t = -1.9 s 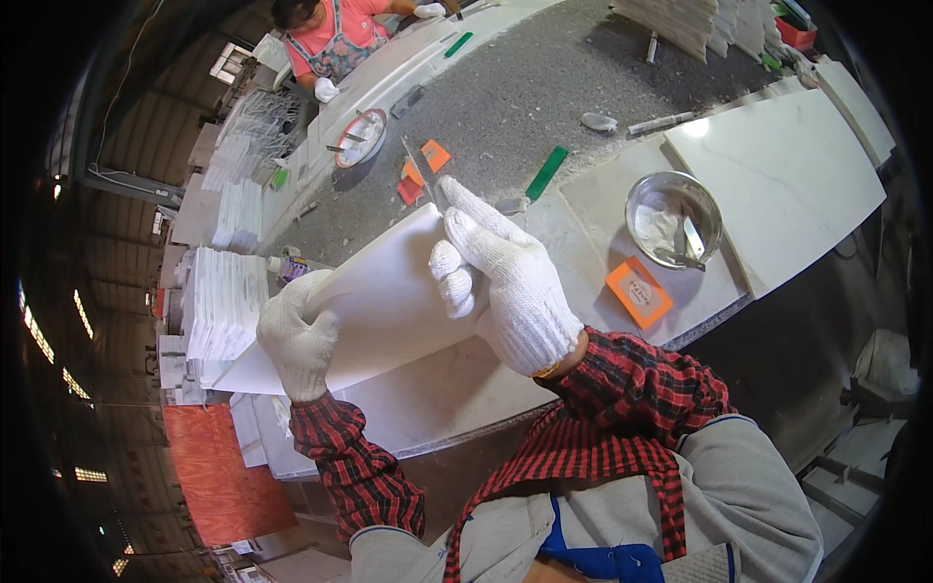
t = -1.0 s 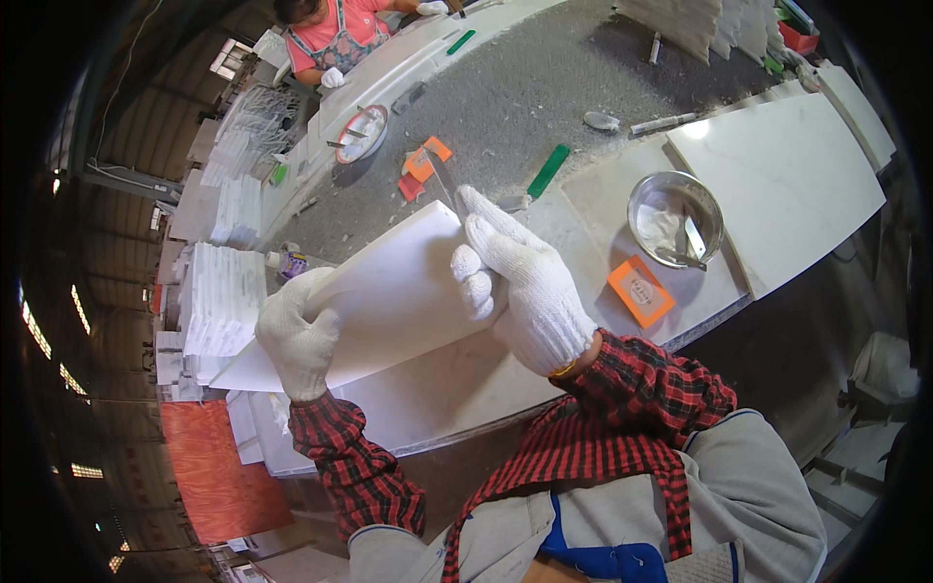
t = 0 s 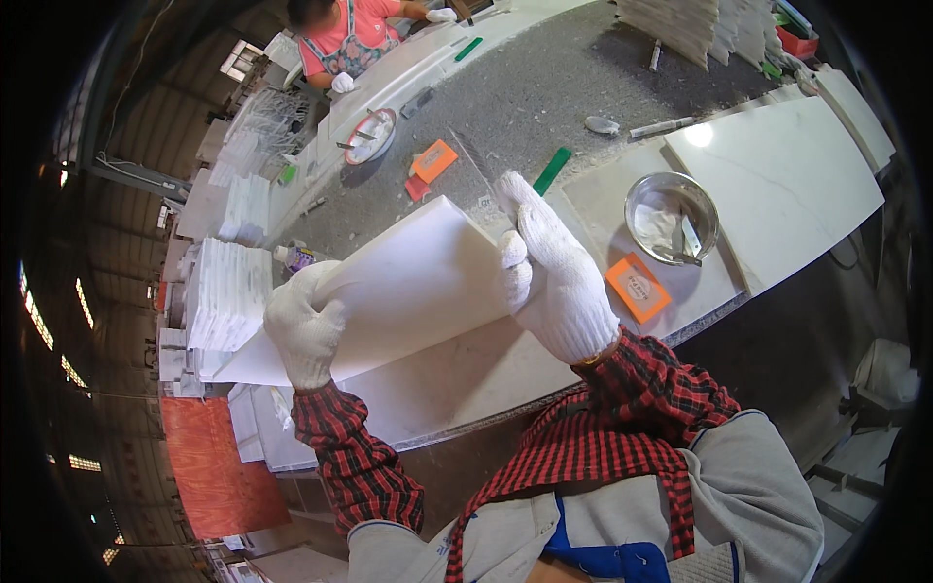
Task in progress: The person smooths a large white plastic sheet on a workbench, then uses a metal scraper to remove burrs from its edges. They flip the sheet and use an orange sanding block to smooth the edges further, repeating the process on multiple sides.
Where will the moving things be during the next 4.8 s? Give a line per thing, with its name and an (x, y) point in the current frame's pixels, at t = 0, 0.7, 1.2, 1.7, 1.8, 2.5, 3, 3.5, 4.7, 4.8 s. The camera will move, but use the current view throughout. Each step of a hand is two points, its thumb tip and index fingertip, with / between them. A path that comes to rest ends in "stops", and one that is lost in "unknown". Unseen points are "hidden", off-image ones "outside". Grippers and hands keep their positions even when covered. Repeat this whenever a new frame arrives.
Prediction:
large white rectangular sheet: (386, 297) (401, 283) (400, 284) (390, 290) (387, 297) (388, 319) (392, 301) (393, 302) (381, 322) (387, 321)
flat metal scraper blade: (478, 163) (683, 286) (701, 275) stops
orange sanding block: (637, 287) (637, 287) (637, 287) (609, 287) (580, 260) (455, 216) (507, 238) (521, 225) (475, 166) (461, 186)
left hand: (341, 292)/(338, 268) (419, 230)/(425, 190) (409, 254)/(405, 184) (409, 258)/(404, 180) (408, 263)/(407, 179) (433, 260)/(428, 196) (436, 246)/(431, 181) (436, 247)/(431, 181) (394, 286)/(377, 260) (397, 282)/(381, 259)
right hand: (532, 213)/(503, 187) (710, 312)/(702, 288) (659, 328)/(660, 289) (611, 318)/(612, 267) (591, 301)/(592, 236) (499, 283)/(492, 198) (517, 285)/(507, 213) (528, 280)/(525, 213) (543, 189)/(449, 157) (517, 195)/(423, 180)

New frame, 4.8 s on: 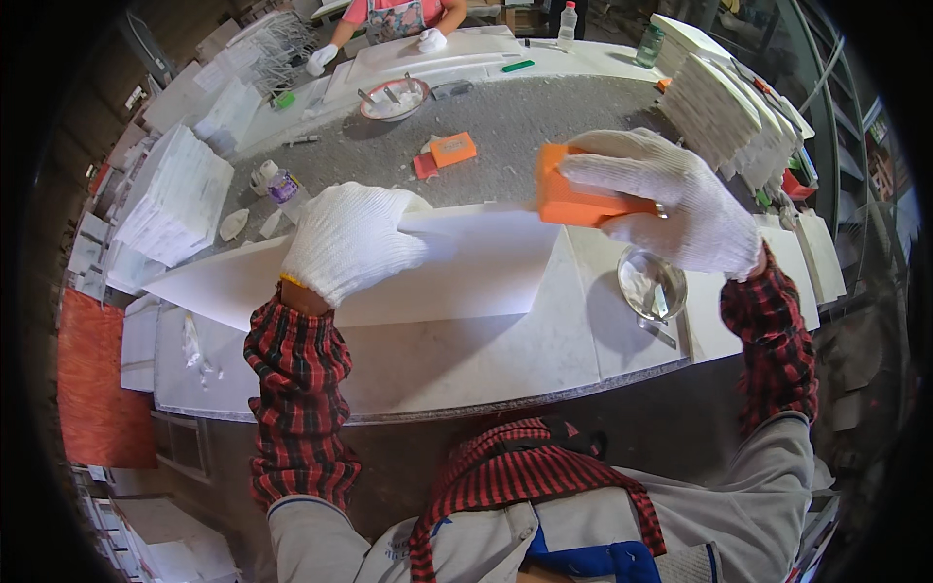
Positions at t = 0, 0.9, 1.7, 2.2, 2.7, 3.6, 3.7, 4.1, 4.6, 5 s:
large white rectangular sheet: (397, 278) (386, 279) (388, 273) (404, 263) (406, 265) (381, 300) (378, 305) (416, 422) (419, 415) (412, 384)
orange sanding block: (590, 188) (460, 190) (495, 182) (627, 179) (565, 238) (587, 299) stops
left hand: (430, 243)/(412, 214) (433, 233)/(406, 209) (429, 237)/(406, 216) (443, 233)/(409, 221) (436, 239)/(408, 221) (374, 298)/(374, 235) (358, 306)/(359, 243) (350, 463)/(383, 436) (394, 475)/(424, 451) (404, 439)/(427, 417)
right hand: (609, 215)/(567, 167) (512, 203)/(453, 167) (539, 201)/(493, 157) (636, 237)/(653, 160) (562, 284)/(575, 225) (504, 377)/(493, 333) (500, 380)/(490, 333) (470, 499)/(466, 454) (481, 472)/(478, 455) (487, 426)/(481, 423)

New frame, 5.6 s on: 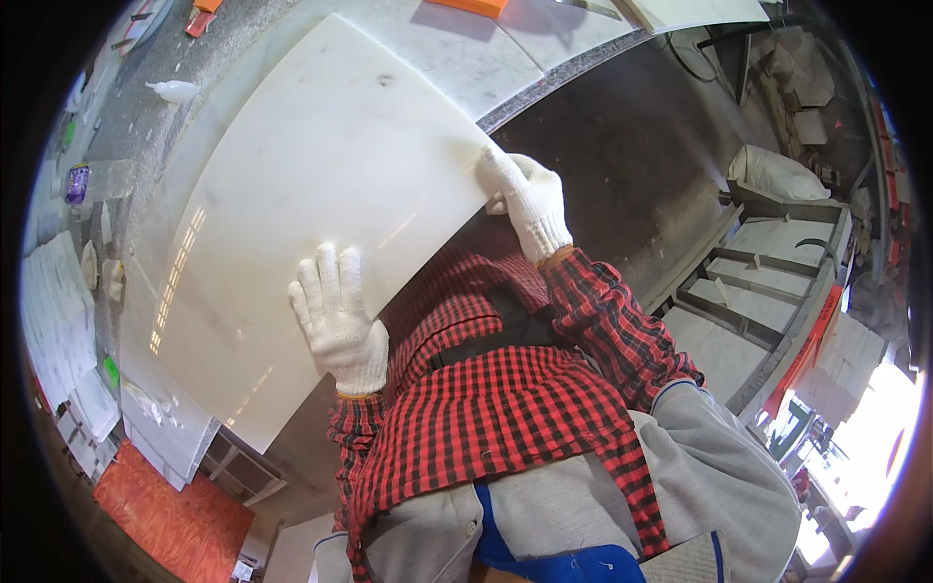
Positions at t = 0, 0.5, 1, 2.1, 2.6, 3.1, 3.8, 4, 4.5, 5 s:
large white rectangular sheet: (306, 211) (312, 224) (310, 235) (312, 208) (320, 221) (317, 226) (330, 219) (328, 223) (331, 253) (333, 241)
orange sanding block: (469, 4) (469, 4) (469, 4) (469, 4) (501, 43) (525, 196) (500, 179) (587, 187) (521, 257) (522, 238)
left hand: (347, 312)/(350, 248) (346, 298)/(349, 245) (347, 296)/(346, 242) (388, 271)/(386, 200) (383, 288)/(401, 222) (385, 304)/(412, 235) (388, 300)/(411, 240) (383, 304)/(406, 246) (432, 255)/(440, 189) (444, 128)/(458, 84)
right hand: (489, 150)/(484, 166) (544, 151)/(517, 162) (522, 154)/(500, 174) (466, 8)/outside (483, 40)/outside (522, 203)/(514, 150) (498, 180)/(495, 128) (600, 178)/(590, 149) (539, 254)/(545, 231) (518, 239)/(556, 229)

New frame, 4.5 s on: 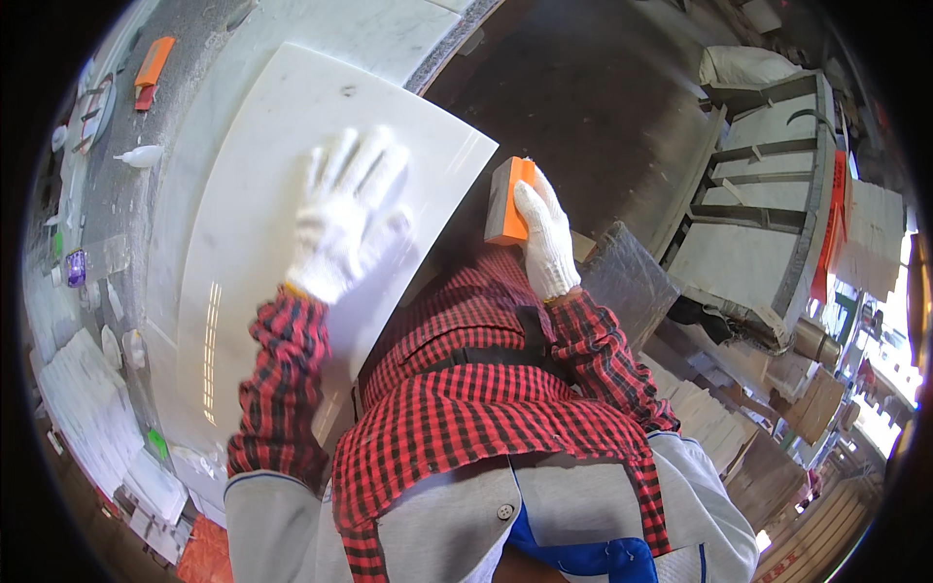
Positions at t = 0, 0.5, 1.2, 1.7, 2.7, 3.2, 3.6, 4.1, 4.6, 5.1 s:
large white rectangular sheet: (313, 240) (319, 237) (320, 237) (322, 232) (303, 227) (315, 232) (311, 240) (314, 231) (299, 235) (172, 162)
orange sanding block: (510, 201) (501, 180) (495, 247) (541, 138) outside outside stops
left hand: (410, 213)/(399, 150) (386, 99)/(385, 57) (386, 101)/(382, 60) (386, 102)/(381, 63) (327, 97)/(304, 65) (330, 89)/(311, 58) (335, 84)/(313, 53) (303, 111)/(274, 83) (196, 206)/(199, 221) (71, 299)/(87, 280)
right hand: (521, 185)/(524, 167) (492, 174)/(530, 157) (489, 233)/(508, 208) (526, 128)/(516, 95) outside (441, 183)/(451, 153) (492, 150)/(494, 141) (389, 247)/(397, 260) (395, 234)/(399, 256) (304, 20)/(299, 44)

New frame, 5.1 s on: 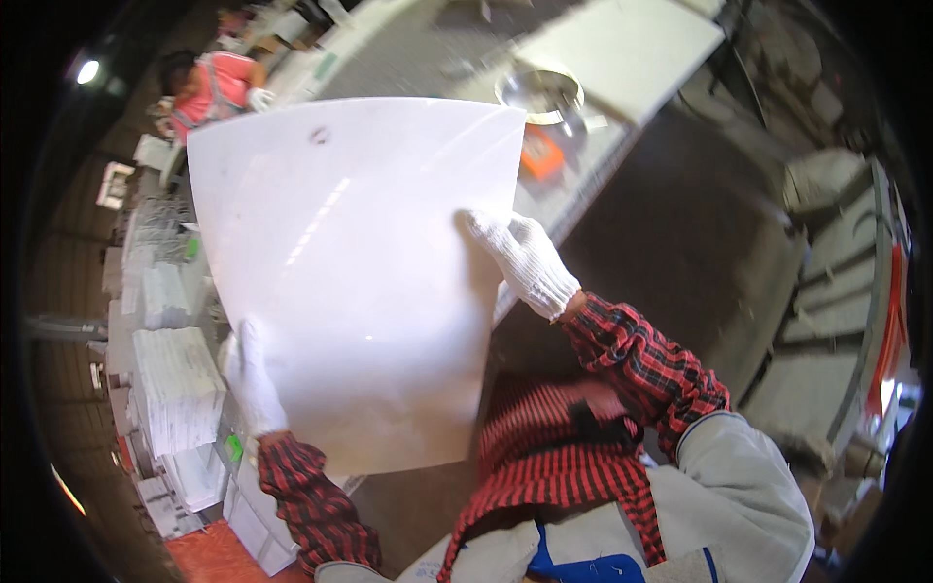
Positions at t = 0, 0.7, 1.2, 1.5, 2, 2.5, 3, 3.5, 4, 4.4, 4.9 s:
large white rectangular sheet: (364, 277) (386, 343) (417, 367) (429, 352) (395, 356) (405, 358) (384, 361) (374, 360) (383, 360) (387, 360) (405, 354)
left hand: (242, 325)/(254, 317) (431, 417)/(434, 401) (475, 423)/(484, 410) (471, 432)/(495, 410) (333, 387)/(323, 375) (319, 298)/(295, 282) (312, 313)/(287, 291) (298, 324)/(275, 304) (299, 318)/(282, 298) (305, 311)/(284, 294) (298, 296)/(287, 290)
right hand: (471, 218)/(462, 222) (316, 278)/(350, 251) (352, 308)/(377, 286) (363, 301)/(389, 283) (345, 284)/(365, 281) (350, 278)/(368, 273) (346, 298)/(333, 277) (322, 323)/(297, 300) (324, 309)/(314, 284) (328, 306)/(320, 277) (451, 297)/(450, 245)

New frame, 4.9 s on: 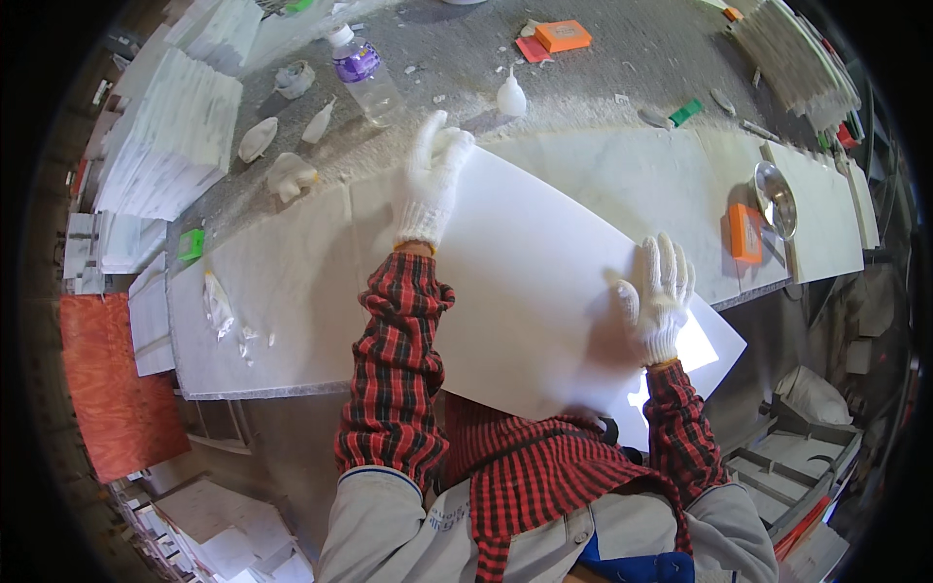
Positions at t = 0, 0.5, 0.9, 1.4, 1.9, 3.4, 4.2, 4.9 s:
large white rectangular sheet: (536, 299) (551, 302) (554, 309) (558, 314) (580, 334) (577, 339) (568, 342) (557, 319)
small metal putty blade: hidden hidden hidden hidden (771, 212) (771, 212) (763, 205) (733, 187)
left hand: (466, 138)/(443, 118) (440, 142)/(449, 121) (434, 143)/(453, 123) (419, 128)/(428, 108) (413, 136)/(424, 114) (410, 147)/(420, 125) (407, 151)/(419, 138) (439, 146)/(449, 136)
right hand: (617, 283)/(651, 241) (694, 276)/(703, 256) (772, 280)/(774, 268) (772, 242)/(789, 230) (774, 237)/(780, 230) (779, 216)/(785, 215) (781, 214)/(779, 207) (752, 201)/(745, 193)

